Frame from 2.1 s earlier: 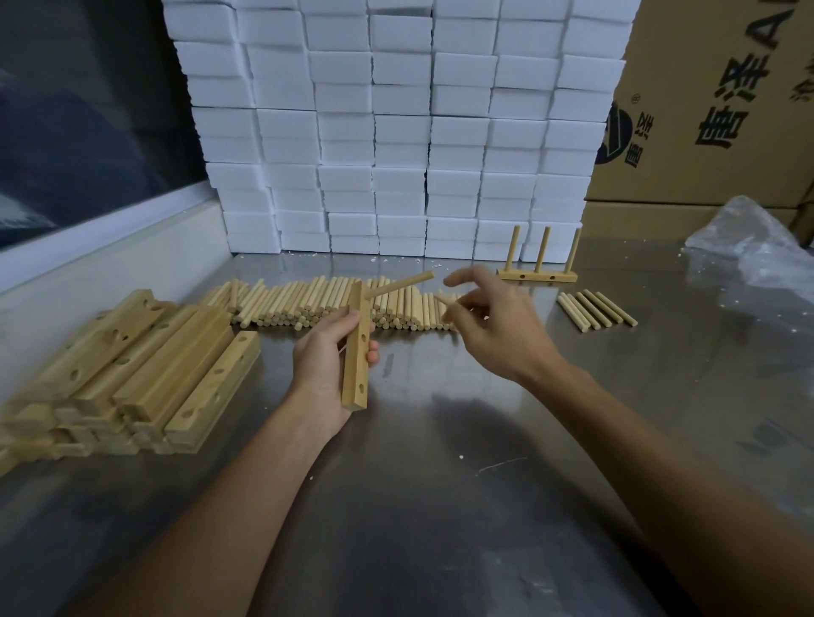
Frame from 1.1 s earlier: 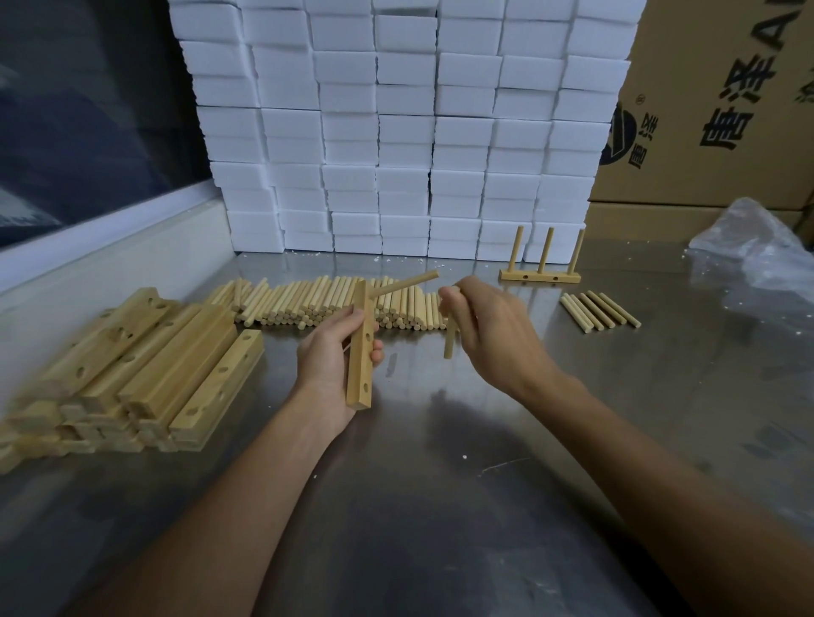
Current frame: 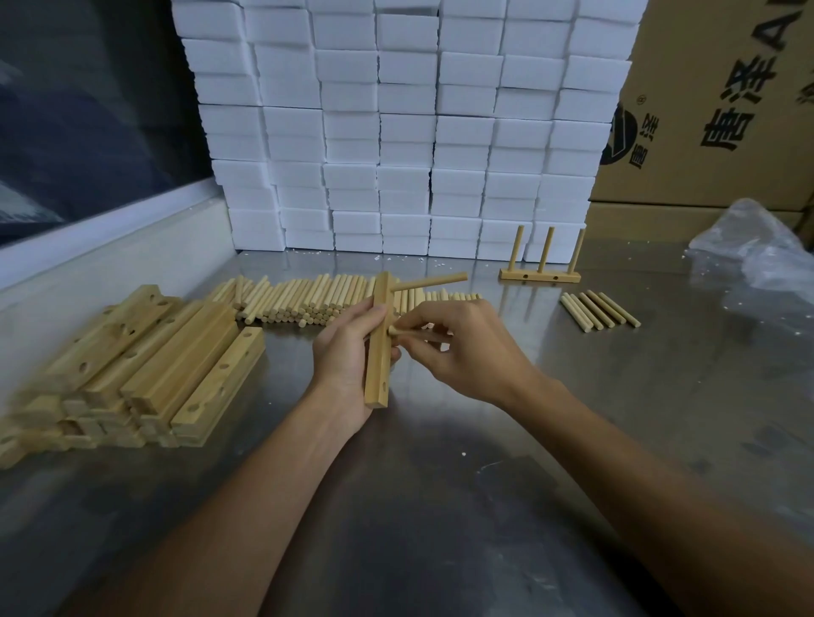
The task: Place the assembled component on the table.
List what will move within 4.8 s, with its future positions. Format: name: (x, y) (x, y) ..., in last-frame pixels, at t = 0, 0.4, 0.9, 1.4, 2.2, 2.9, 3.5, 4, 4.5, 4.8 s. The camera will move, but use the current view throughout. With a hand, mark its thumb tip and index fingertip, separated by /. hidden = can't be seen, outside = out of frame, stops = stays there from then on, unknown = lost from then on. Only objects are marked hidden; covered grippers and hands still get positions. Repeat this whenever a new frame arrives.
wooden board with holes and a peg: (379, 340) (378, 338) (386, 338) (390, 334) (391, 337) (348, 337) stops
wooden dowel: (421, 335) (419, 334) (420, 334) (408, 331) (399, 327) stops
darker wooden dowel: hidden hidden hidden hidden hidden (483, 308) (482, 299) (494, 291) (484, 302) (465, 320)
left hand: (386, 307)/(384, 300) (387, 305)/(384, 295) (396, 304)/(390, 293) (401, 302)/(394, 295) (404, 307)/(397, 297) (353, 309)/(345, 300) stops
right hand: (400, 333)/(396, 325) (406, 339)/(396, 327) (407, 331)/(407, 334) (409, 322)/(416, 329) (403, 318)/(412, 339) (486, 308)/(485, 320) (494, 309)/(502, 310) (511, 251)/(513, 262) (473, 292)/(467, 288) (449, 317)/(453, 314)

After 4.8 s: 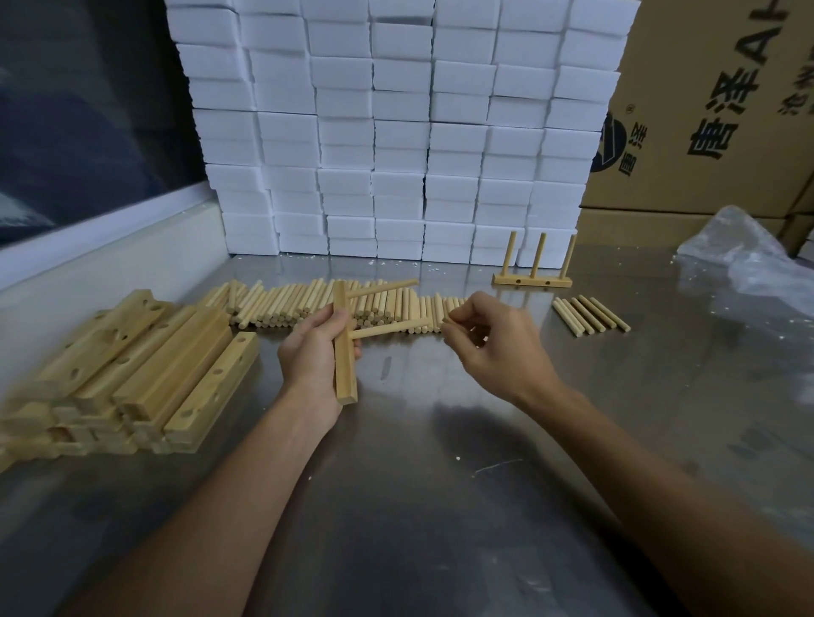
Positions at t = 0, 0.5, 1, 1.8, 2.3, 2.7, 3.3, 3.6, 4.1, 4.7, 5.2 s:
wooden board with holes and a peg: (343, 342) (347, 343) (351, 345) (359, 346) (360, 344) (369, 344) (378, 341) (370, 342) (367, 341) (348, 338) (396, 314)
wooden dowel: (389, 328) (387, 314) (397, 319) (407, 329) (407, 323) (416, 326) (411, 333) (419, 326) (411, 320) (378, 299) (419, 272)
darker wooden dowel: (459, 326) (399, 347) (377, 375) hidden hidden hidden hidden hidden hidden (411, 325) (460, 286)
left hand: (347, 313)/(341, 303) (347, 308)/(355, 312) (355, 311)/(361, 321) (367, 312)/(369, 318) (368, 310)/(374, 319) (377, 316)/(378, 319) (387, 313)/(379, 306) (378, 313)/(378, 314) (370, 315)/(371, 313) (339, 314)/(347, 319) (365, 310)/(363, 304)
right hand: (443, 322)/(447, 319) (391, 347)/(389, 348) (372, 375)/(365, 373) (378, 377)/(378, 387) (380, 375)/(384, 389) (399, 386)/(407, 407) (397, 376)/(407, 399) (384, 376)/(403, 385) (378, 366)/(408, 381) (370, 349)/(386, 384) (452, 325)/(448, 332)

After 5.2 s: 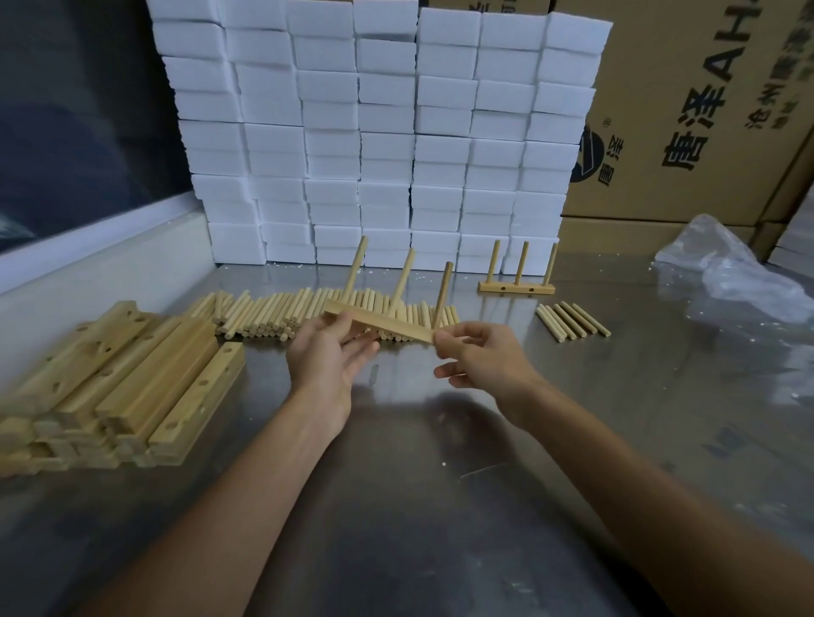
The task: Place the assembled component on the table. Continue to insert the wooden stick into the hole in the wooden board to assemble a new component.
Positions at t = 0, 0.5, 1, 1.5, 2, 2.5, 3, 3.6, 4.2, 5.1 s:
wooden board with holes and a peg: (379, 323) (434, 329) (528, 280) (537, 283) (530, 284) (526, 295) stops
wooden dowel: (402, 282) (436, 287) (528, 252) (532, 264) (523, 265) stops
darker wooden dowel: (443, 295) (476, 284) (559, 255) (560, 263) stops
wooden board with holes: (198, 398) (198, 398) (198, 398) (198, 398) (198, 398) (198, 398) (198, 398) hidden hidden (384, 338)
left hand: (352, 319)/(349, 313) (382, 332)/(380, 326) (462, 281)/(463, 284) (484, 290)/(483, 287) (479, 288)/(478, 287) (466, 286)/(466, 287) (423, 309)/(422, 319) (272, 335)/(255, 306) (223, 328)/(238, 310) (398, 333)/(401, 326)
right hand: (438, 333)/(434, 340) (480, 321)/(476, 314) (555, 289)/(554, 287) (561, 289)/(561, 289) (555, 291)/(556, 288) (562, 289)/(558, 293) (534, 295)/(530, 302) (522, 286)/(517, 285) (482, 319)/(475, 320) (388, 351)/(390, 330)

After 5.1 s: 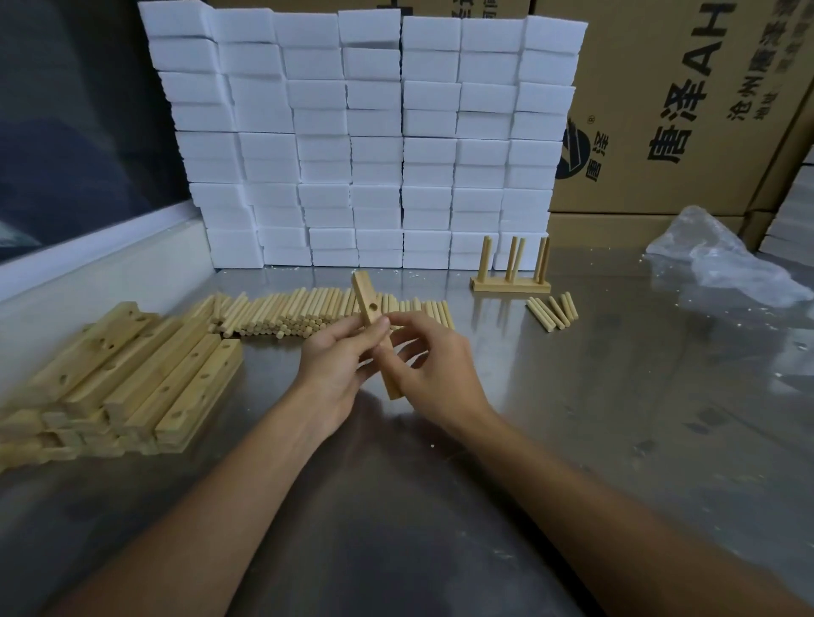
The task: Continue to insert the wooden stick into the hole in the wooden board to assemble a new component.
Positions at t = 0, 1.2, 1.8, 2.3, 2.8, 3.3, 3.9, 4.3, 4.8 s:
wooden board with holes: (376, 333) (369, 350) stops
small bunch of wooden dowels: (552, 312) (535, 307) (524, 310) (457, 329) (455, 327) hidden hidden hidden hidden
wooden dowel: hidden hidden hidden hidden (478, 285) (464, 332) (456, 315) (447, 336) (425, 321)
left hand: (386, 324)/(389, 318) (359, 328)/(369, 323) (362, 327)/(372, 322) (365, 327)/(373, 321) (363, 327)/(369, 320) (361, 328)/(371, 325) (361, 330)/(369, 325) (360, 328)/(372, 326) (374, 328)/(374, 315)
right hand: (376, 340)/(378, 321) (518, 310)/(534, 295) (518, 309)/(529, 320) (467, 311)/(463, 324) (484, 294)/(476, 271) (429, 313)/(448, 338) (444, 311)/(442, 310) (430, 329)/(435, 327) (435, 335)/(419, 319)

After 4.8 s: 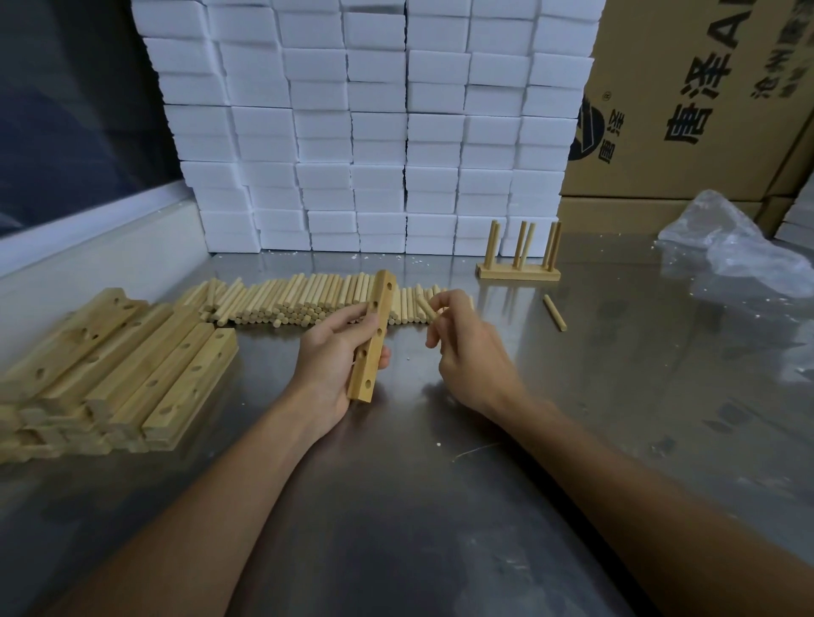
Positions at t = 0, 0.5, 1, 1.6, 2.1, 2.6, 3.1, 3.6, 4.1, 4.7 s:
wooden board with holes: (373, 336) (377, 348) (379, 350) (384, 368) (376, 369) (373, 371) (376, 371) (365, 363) (353, 354) (351, 354)
wooden dowel: (431, 310) (441, 314) (434, 310) (407, 312) (405, 315) (413, 318) (416, 319) (416, 295) (379, 277) (377, 277)
wooden dowel: (555, 313) (555, 313) (555, 313) (555, 313) (555, 313) (555, 313) (555, 313) (555, 313) (533, 304) (519, 298)
left hand: (377, 318)/(377, 304) (390, 328)/(397, 301) (392, 331)/(400, 305) (382, 311)/(397, 321) (377, 312)/(394, 324) (381, 314)/(392, 330) (386, 317)/(395, 333) (361, 309)/(381, 320) (343, 305)/(365, 318) (341, 305)/(365, 320)
right hand: (441, 326)/(425, 309) (421, 303)/(423, 298) (412, 305)/(412, 299) (399, 302)/(403, 305) (400, 304)/(405, 312) (396, 315)/(400, 312) (400, 311)/(406, 323) (417, 247)/(427, 268) (520, 317)/(530, 308) (518, 324)/(515, 281)

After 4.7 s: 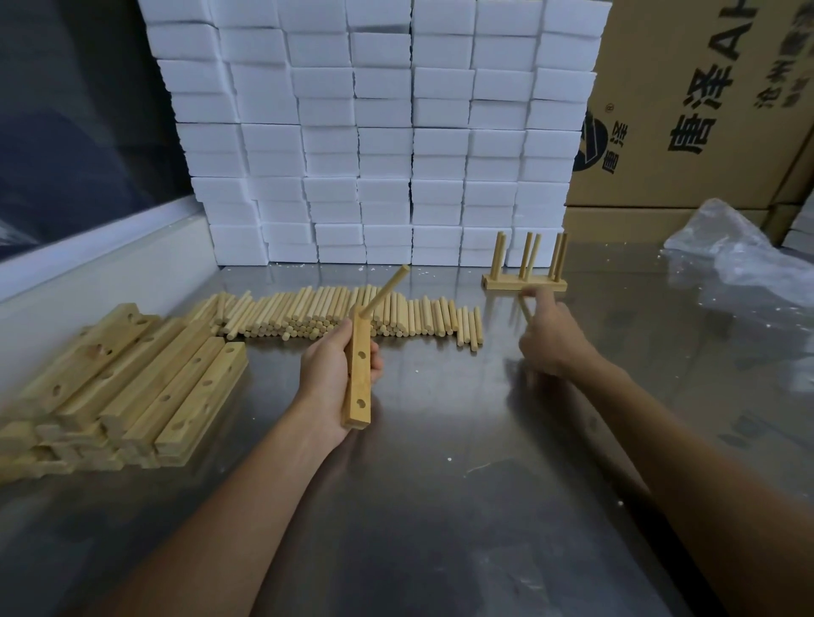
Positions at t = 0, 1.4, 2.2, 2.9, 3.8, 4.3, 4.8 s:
wooden dowel: (385, 290) (381, 288) (382, 291) (385, 292) (401, 301) stops
wooden dowel: (527, 309) (425, 334) (413, 341) (425, 339) (388, 356) hidden hidden
right hand: (526, 335)/(522, 292) (428, 332)/(439, 326) (405, 337)/(393, 336) (413, 336)/(408, 328) (377, 357)/(371, 354) (381, 350)/(375, 356) (375, 349)/(381, 355)

